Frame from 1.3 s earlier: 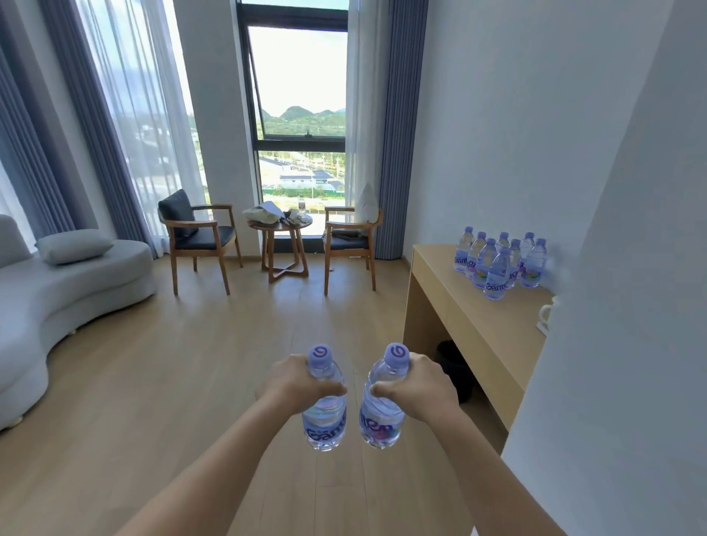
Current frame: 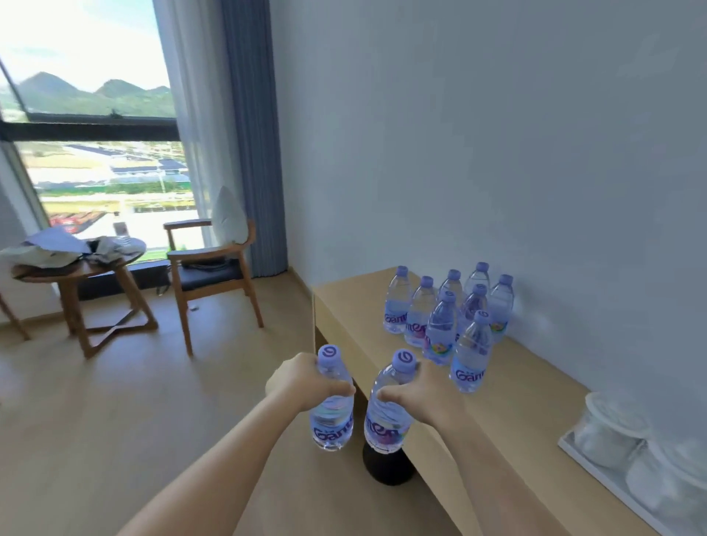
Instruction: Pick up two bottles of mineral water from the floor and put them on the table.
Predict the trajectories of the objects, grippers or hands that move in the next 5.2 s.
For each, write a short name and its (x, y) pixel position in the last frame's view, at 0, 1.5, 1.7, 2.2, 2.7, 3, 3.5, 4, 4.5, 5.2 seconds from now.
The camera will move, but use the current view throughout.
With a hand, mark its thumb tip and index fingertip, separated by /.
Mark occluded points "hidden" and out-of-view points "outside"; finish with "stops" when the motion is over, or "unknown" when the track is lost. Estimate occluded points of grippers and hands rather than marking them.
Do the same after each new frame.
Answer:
clear water bottle with blue cap: (331, 402) (404, 310) (402, 310) (403, 317) hidden hidden hidden hidden hidden hidden
clear water bottle with blue cap: (391, 406) (429, 334) (427, 334) (431, 340) hidden hidden hidden hidden hidden hidden
left hand: (355, 385)/(330, 381) (410, 323)/(404, 314) (401, 340)/(397, 334) (456, 447)/(464, 438) outside unknown
right hand: (379, 392)/(397, 392) (425, 335)/(444, 329) (425, 348)/(448, 344) (478, 490)/(504, 502) outside unknown

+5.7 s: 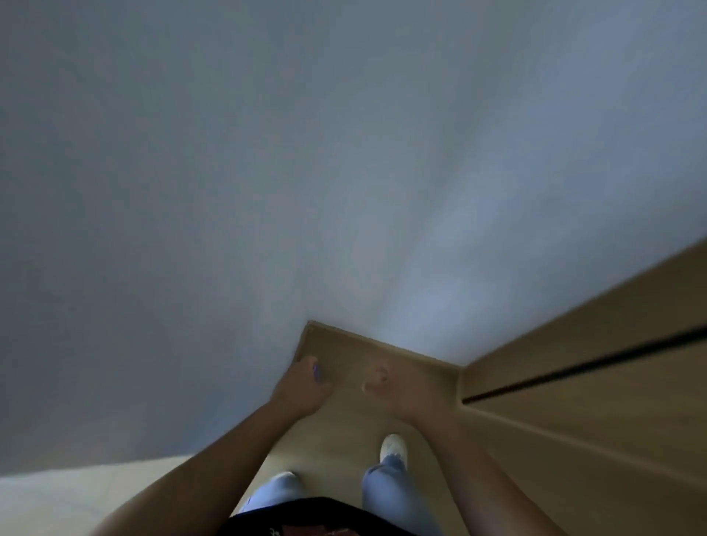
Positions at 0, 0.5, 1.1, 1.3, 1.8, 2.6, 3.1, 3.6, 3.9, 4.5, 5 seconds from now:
clear water bottle with blue cap: hidden (303, 398) (303, 398) (303, 398) (303, 398) (303, 398) (304, 407) (306, 421) (290, 487) outside outside
clear water bottle with blue cap: (317, 372) (317, 372) (317, 372) (317, 372) (317, 372) (312, 371) (328, 381) (323, 391) (322, 428) outside outside
left hand: (330, 387)/(319, 372) (323, 413)/(295, 401) (324, 410)/(302, 403) (320, 408)/(296, 402) (314, 402)/(299, 396) (313, 401)/(299, 395) (317, 410)/(296, 401) (322, 421)/(307, 417) (309, 476)/(287, 486) outside unknown
right hand: (350, 375)/(366, 381) (370, 385)/(367, 372) (342, 392)/(340, 377) (336, 387)/(334, 370) (324, 380)/(323, 359) (312, 381)/(306, 358) (329, 392)/(322, 374) (323, 406)/(313, 376) (327, 456)/(310, 413) outside outside

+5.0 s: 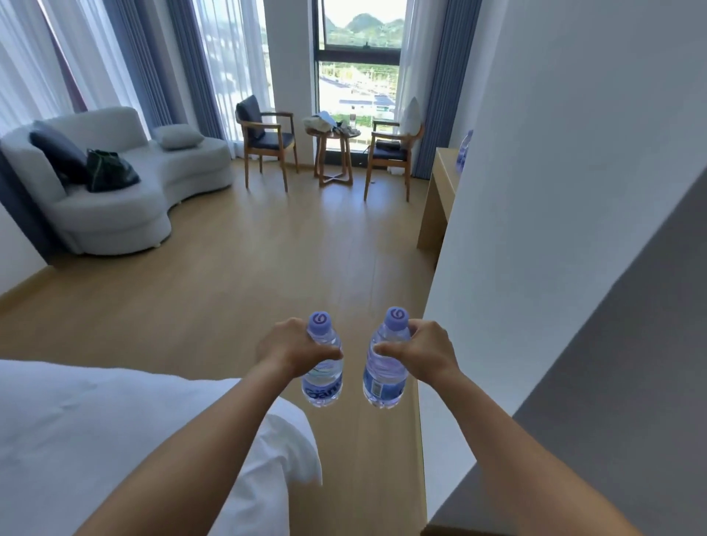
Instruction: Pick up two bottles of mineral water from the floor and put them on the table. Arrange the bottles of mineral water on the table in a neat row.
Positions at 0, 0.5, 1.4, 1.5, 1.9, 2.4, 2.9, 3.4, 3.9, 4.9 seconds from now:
clear water bottle with blue cap: (321, 361) (318, 281) (346, 193) (350, 183) (376, 164) (428, 153) (462, 159) (473, 164) stops
clear water bottle with blue cap: (388, 360) (361, 278) (376, 181) (377, 173) (395, 156) (439, 142) (468, 142) (475, 147) (473, 147) (459, 120)
left hand: (342, 349)/(314, 347) (332, 267)/(305, 269) (356, 186)/(340, 185) (360, 176)/(345, 177) (384, 158)/(372, 157) (435, 147)/(425, 146) (467, 153)/(462, 151) (475, 155)/(473, 154) (470, 157)/(477, 149) (450, 160)/(467, 160)
right hand: (374, 344)/(390, 344) (351, 270)/(371, 271) (373, 180)/(383, 181) (375, 172)/(385, 174) (394, 157)/(403, 159) (439, 144)/(446, 146) (470, 149)/(475, 148) (478, 156)/(485, 159) (480, 152)/(491, 156) (467, 127)/(472, 124)

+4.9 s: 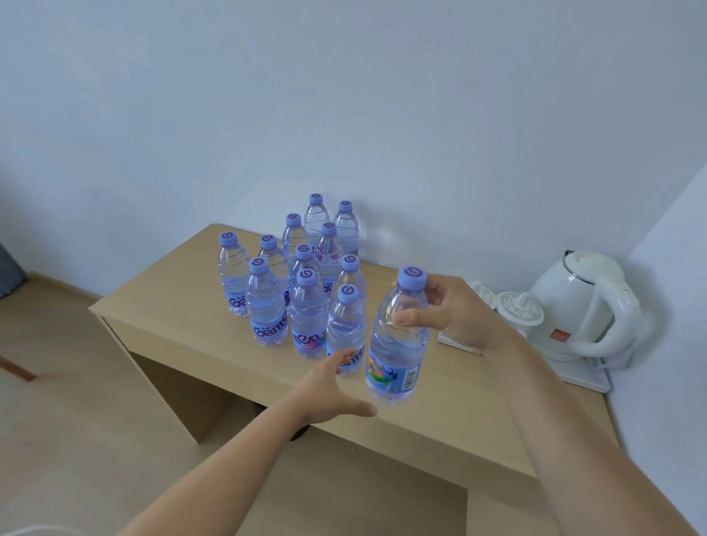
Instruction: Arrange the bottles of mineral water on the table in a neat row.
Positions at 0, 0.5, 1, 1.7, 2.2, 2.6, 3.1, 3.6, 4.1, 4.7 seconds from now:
clear water bottle with blue cap: (399, 336) (310, 326) (100, 283) (78, 227) (118, 193) (160, 192) (193, 186) (208, 197) (213, 203) (213, 204)
left hand: (377, 411)/(358, 348) (324, 428)/(301, 367) (125, 366)/(81, 329) (72, 286)/(52, 256) (108, 243)/(126, 221) (156, 232)/(160, 216) (196, 222)/(191, 204) (214, 226)/(210, 212) (219, 229)/(215, 217) (215, 233)/(207, 219)
right hand: (391, 320)/(389, 298) (304, 293)/(281, 272) (15, 225)/(78, 222) (36, 192)/(77, 182) (82, 165)/(103, 152) (131, 165)/(150, 160) (177, 165)/(179, 159) (190, 177)/(196, 170) (198, 187)/(208, 177) (197, 187)/(216, 180)

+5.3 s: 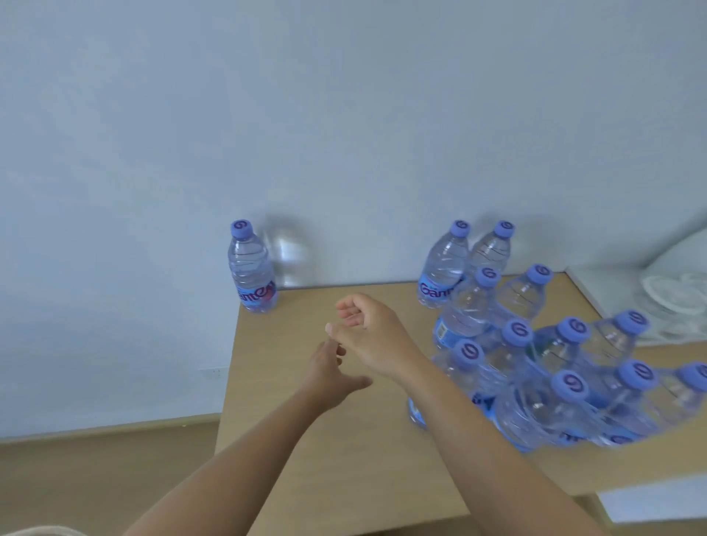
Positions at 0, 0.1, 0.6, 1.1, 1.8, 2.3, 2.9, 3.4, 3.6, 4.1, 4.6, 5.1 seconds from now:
clear water bottle with blue cap: (447, 378) (447, 378) (468, 396) (462, 386) (369, 379) (293, 382) (265, 331) (236, 306) (238, 300) stops
left hand: (371, 379)/(351, 344) (397, 389)/(391, 359) (448, 429)/(428, 363) (461, 406)/(441, 360) (365, 389)/(374, 345) (295, 378)/(318, 353) (296, 401)/(265, 364) (273, 361)/(247, 337) (277, 348)/(249, 332) (270, 342)/(251, 326) (271, 334)/(250, 318) (270, 334)/(248, 321)
right hand: (326, 322)/(332, 304) (348, 345)/(351, 325) (462, 365)/(475, 349) (444, 369)/(451, 338) (362, 350)/(348, 321) (286, 350)/(274, 329) (252, 308)/(253, 288) (208, 298)/(233, 271) (213, 297)/(236, 273) (216, 297)/(238, 273) (216, 298)/(241, 272) (214, 302)/(243, 268)

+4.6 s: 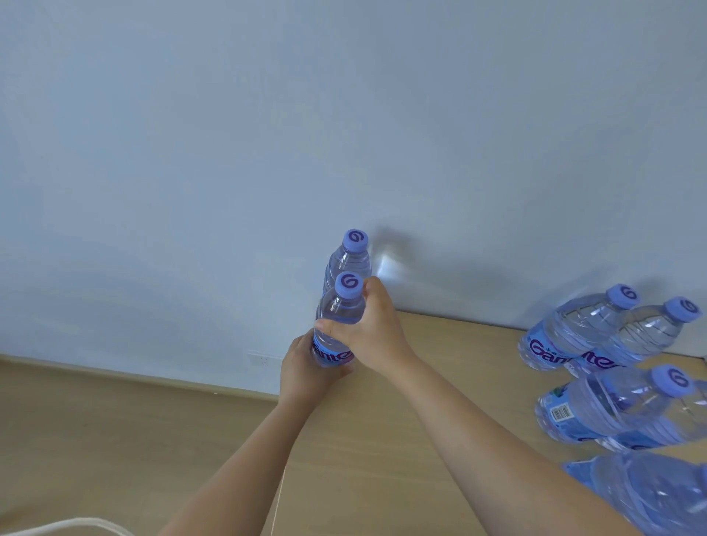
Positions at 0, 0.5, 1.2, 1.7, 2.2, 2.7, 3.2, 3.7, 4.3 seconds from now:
clear water bottle with blue cap: (641, 492) (641, 492) (641, 492) (641, 492) (645, 500) (619, 469) (501, 441) (405, 457) (334, 394)
left hand: (354, 364)/(332, 337) (352, 362)/(331, 341) (446, 464)/(411, 411) outside/(615, 485) outside/(620, 457) outside/(561, 432) outside/(465, 459) outside/(398, 491) (345, 464)/(315, 408)
right hand: (315, 320)/(344, 292) (312, 326)/(346, 287) (449, 398)/(461, 379) (655, 475)/(658, 450) (705, 479)/(696, 450) outside/(705, 428) (559, 410)/(554, 354) (400, 468)/(398, 407) (329, 430)/(338, 369)

